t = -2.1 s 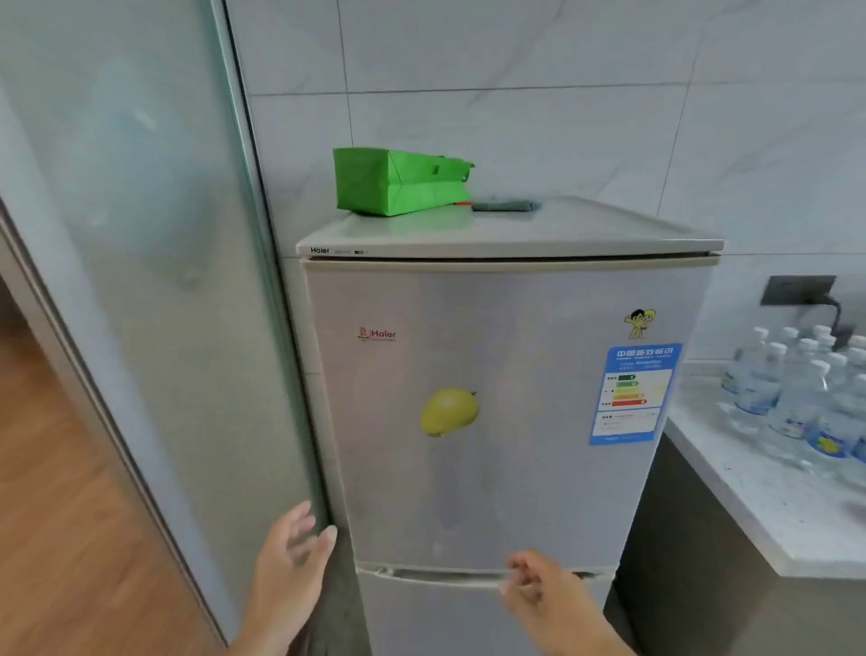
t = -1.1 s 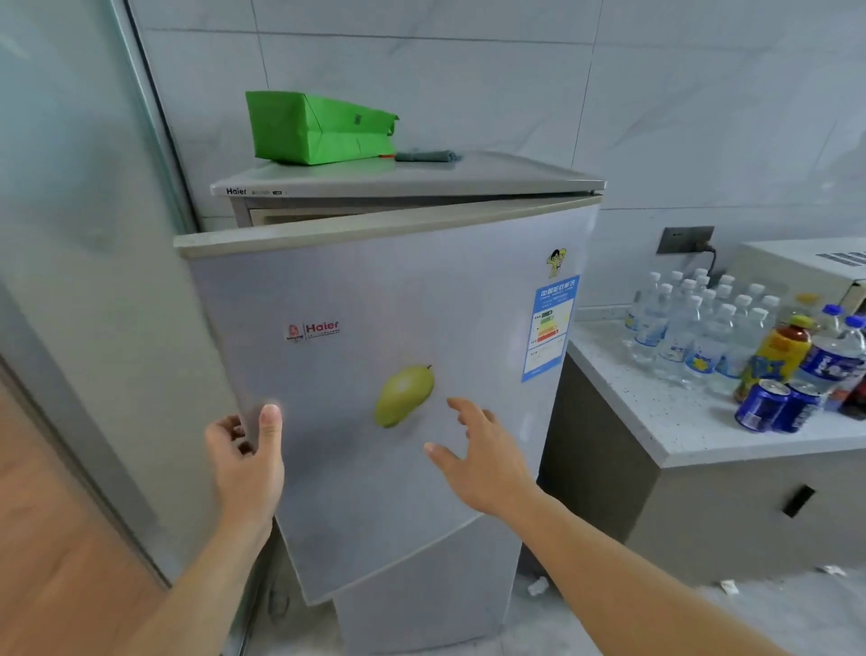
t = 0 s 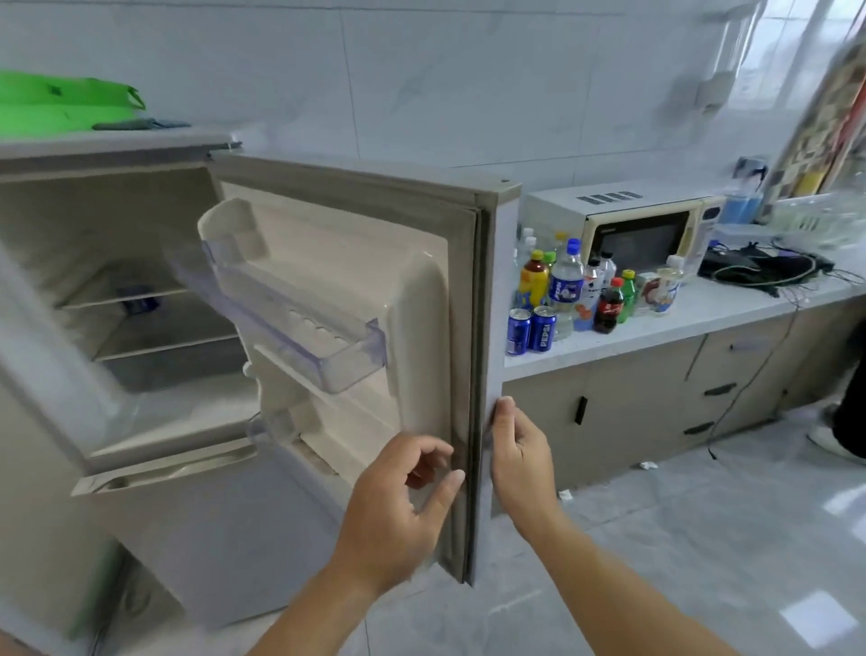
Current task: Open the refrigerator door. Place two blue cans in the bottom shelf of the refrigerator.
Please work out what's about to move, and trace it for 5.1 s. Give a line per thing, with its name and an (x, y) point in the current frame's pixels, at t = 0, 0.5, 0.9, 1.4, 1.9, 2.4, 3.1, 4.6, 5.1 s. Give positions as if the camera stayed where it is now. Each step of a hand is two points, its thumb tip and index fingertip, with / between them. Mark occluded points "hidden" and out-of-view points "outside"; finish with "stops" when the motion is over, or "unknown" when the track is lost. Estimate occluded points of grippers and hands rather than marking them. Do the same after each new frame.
silver upper refrigerator door: (355, 354) (383, 305) (367, 301) (350, 343) stops
blue Pepsi can: (517, 333) (517, 333) (517, 333) (517, 333) (517, 333) (520, 330) (512, 340) outside (218, 609)
blue Pepsi can: (543, 329) (543, 329) (543, 329) (543, 329) (543, 329) (544, 327) (543, 327) (463, 542) (286, 487)
left hand: (458, 473)/(453, 455) (536, 365)/(525, 332) (533, 321)/(532, 298) (537, 321)/(528, 303) (563, 328)/(549, 314) (539, 329)/(512, 301) (539, 334)/(513, 322) (442, 623)/(406, 640) (234, 569)/(180, 591)
right hand: (505, 400)/(495, 447) (548, 315)/(548, 336) (536, 284)/(543, 302) (532, 287)/(523, 286) (578, 320)/(583, 320) (555, 329)/(538, 303) (545, 333)/(538, 312) (455, 569)/(434, 517) (271, 517)/(262, 468)

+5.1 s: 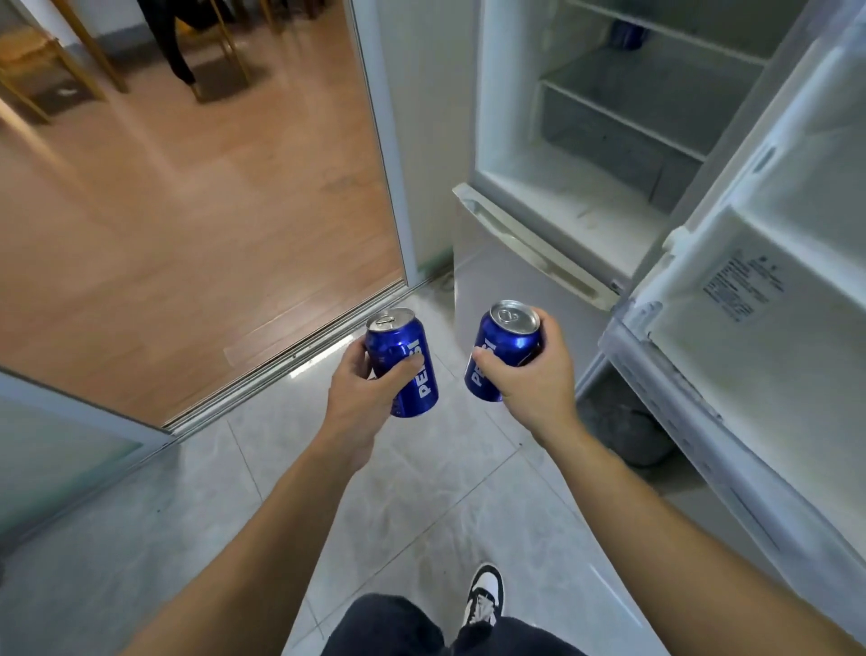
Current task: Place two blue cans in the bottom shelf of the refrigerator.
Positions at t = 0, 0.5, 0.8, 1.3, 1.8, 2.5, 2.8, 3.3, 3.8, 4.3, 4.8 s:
blue Pepsi can: (402, 363) (432, 186) (459, 119) (519, 55) (521, 53) (540, 54) (542, 54) (568, 37) (581, 48) (588, 35) (582, 31)
blue Pepsi can: (503, 350) (520, 217) (540, 167) (596, 85) (610, 59) (610, 41) (620, 35) stops
left hand: (418, 358)/(388, 328) (448, 194)/(437, 175) (473, 129)/(466, 109) (534, 68)/(522, 50) (535, 68)/(520, 45) (554, 70)/(541, 46) (557, 70)/(544, 52) (582, 49)/(568, 22) (540, 62)/(542, 42) (522, 62)/(525, 53) (469, 119)/(467, 133)
right hand: (473, 355)/(512, 308) (489, 208)/(536, 181) (509, 157)/(552, 131) (563, 72)/(602, 48) (572, 48)/(614, 28) (600, 35)/(610, 31) (601, 43)/(596, 38) (552, 84)/(577, 38) (558, 70)/(595, 41) (578, 58)/(604, 44) (552, 125)/(556, 119)

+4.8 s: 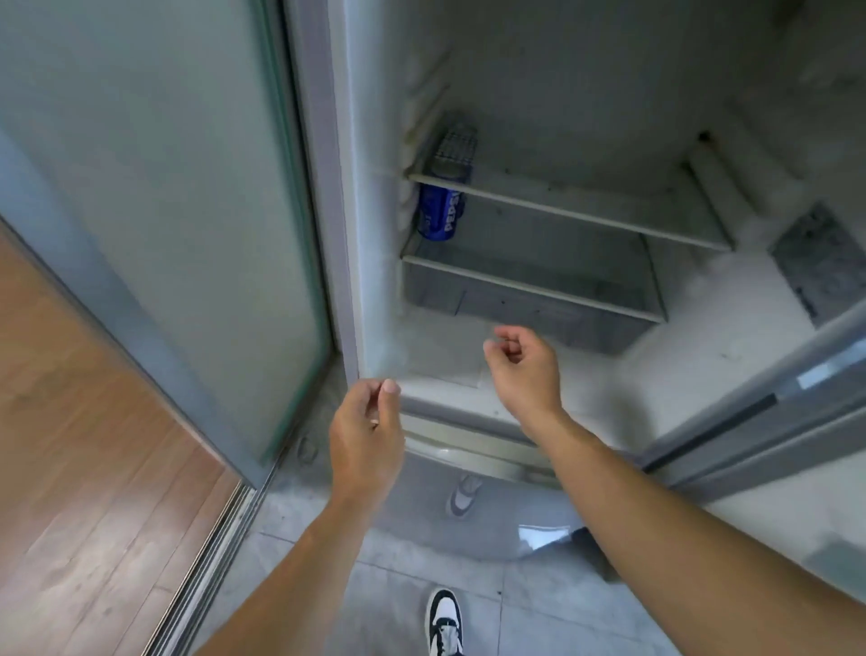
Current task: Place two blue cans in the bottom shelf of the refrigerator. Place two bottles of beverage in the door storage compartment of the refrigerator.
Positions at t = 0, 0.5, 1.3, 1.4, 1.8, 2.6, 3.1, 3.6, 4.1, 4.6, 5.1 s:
left hand: (386, 384)/(394, 407) (505, 526)/(500, 542) outside outside outside outside outside outside outside outside outside
right hand: (489, 342)/(491, 333) (633, 537)/(636, 524) outside outside outside outside outside outside outside outside outside

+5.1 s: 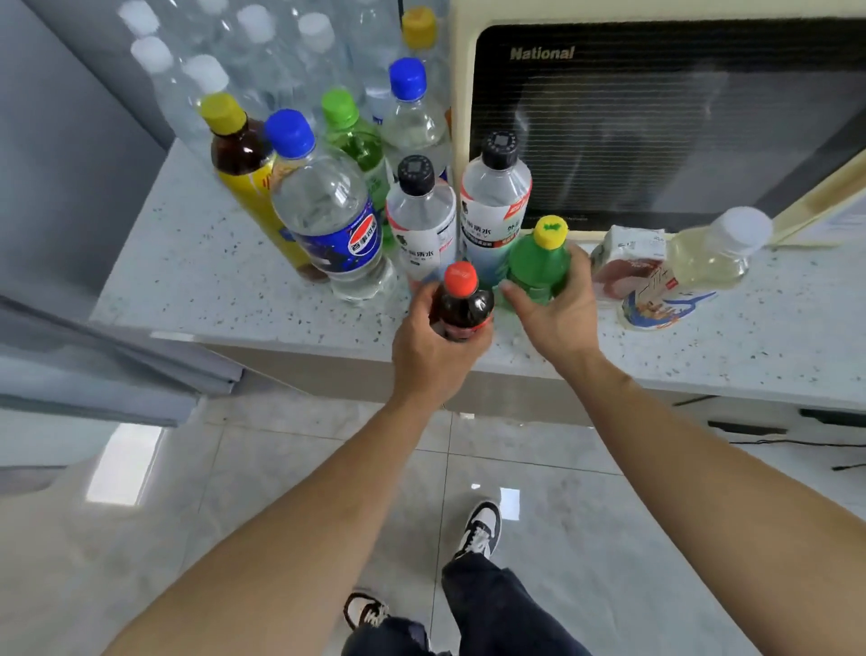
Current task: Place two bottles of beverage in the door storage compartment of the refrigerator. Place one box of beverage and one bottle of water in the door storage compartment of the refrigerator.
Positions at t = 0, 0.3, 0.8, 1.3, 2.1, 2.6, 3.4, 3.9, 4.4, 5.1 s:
small cola bottle with red cap: (461, 304) (357, 381) outside outside outside outside outside stops
small green bottle with yellow cap: (539, 264) (502, 335) (38, 614) outside outside outside outside stops
left hand: (495, 321)/(457, 289) (391, 406)/(357, 372) outside outside outside outside outside outside outside/(128, 619) (297, 465)/(310, 434)
right hand: (504, 284)/(548, 245) (464, 357)/(502, 326) outside/(12, 607) outside outside outside outside outside outside (408, 573)/(436, 568)

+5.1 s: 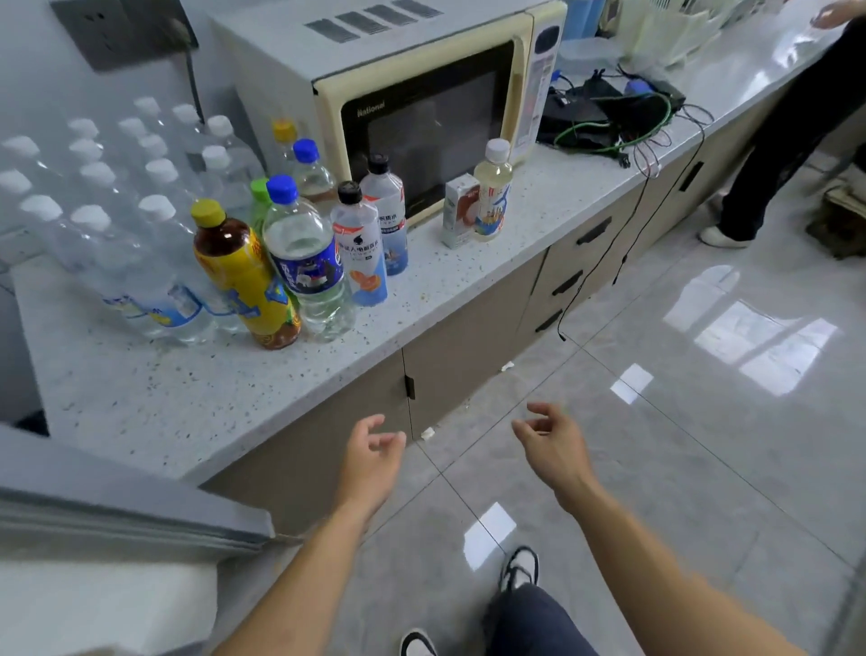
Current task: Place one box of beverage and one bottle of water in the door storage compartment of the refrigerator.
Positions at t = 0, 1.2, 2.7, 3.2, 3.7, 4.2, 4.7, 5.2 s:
white and red drink carton: (460, 210) (458, 206) outside outside outside outside outside outside
pale drink bottle with white cap: (492, 191) (491, 180) (438, 545) outside outside outside outside outside
left hand: (399, 433)/(386, 415) (476, 206)/(451, 205) outside/(367, 644) outside outside outside outside outside
right hand: (515, 419)/(524, 407) (475, 200)/(486, 175) (427, 567)/(412, 555) outside outside outside outside outside

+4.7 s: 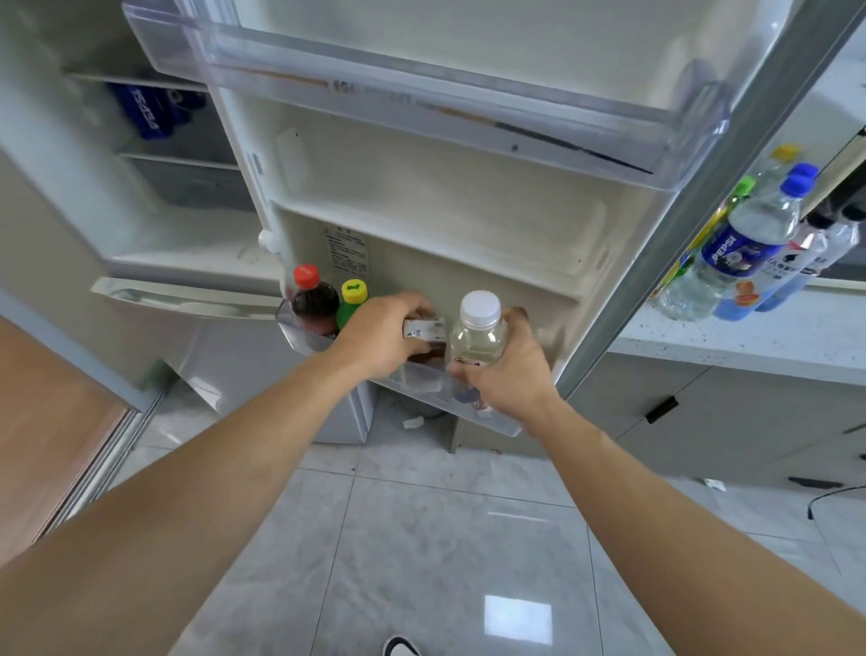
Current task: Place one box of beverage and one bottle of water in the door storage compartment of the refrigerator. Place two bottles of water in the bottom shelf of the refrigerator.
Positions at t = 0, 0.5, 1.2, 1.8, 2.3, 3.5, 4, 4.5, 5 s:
pale drink bottle with white cap: (476, 345) (473, 365) (476, 355) (476, 355) (476, 355) hidden hidden hidden hidden
black-capped water bottle with orange fruit label: (774, 268) (774, 268) (774, 268) (774, 268) (774, 268) (774, 268) (778, 250) (779, 289) (736, 362)
black-capped water bottle with white and blue label: (815, 260) (815, 260) (815, 260) (815, 260) (815, 260) (815, 260) (822, 253) (841, 289) (802, 328)
left hand: (426, 349)/(430, 312) (393, 337)/(408, 317) (416, 333)/(424, 302) (669, 425)/(680, 408) (843, 506)/(854, 502) (859, 253)/(845, 208) (831, 255)/(807, 208) (857, 289)/(800, 260) (804, 355)/(786, 337)
right hand: (447, 363)/(490, 320) (450, 367)/(480, 323) (479, 375)/(507, 331) (751, 464)/(769, 444) outside outside (828, 248)/(854, 218) (855, 291)/(860, 252) (824, 333)/(814, 305)

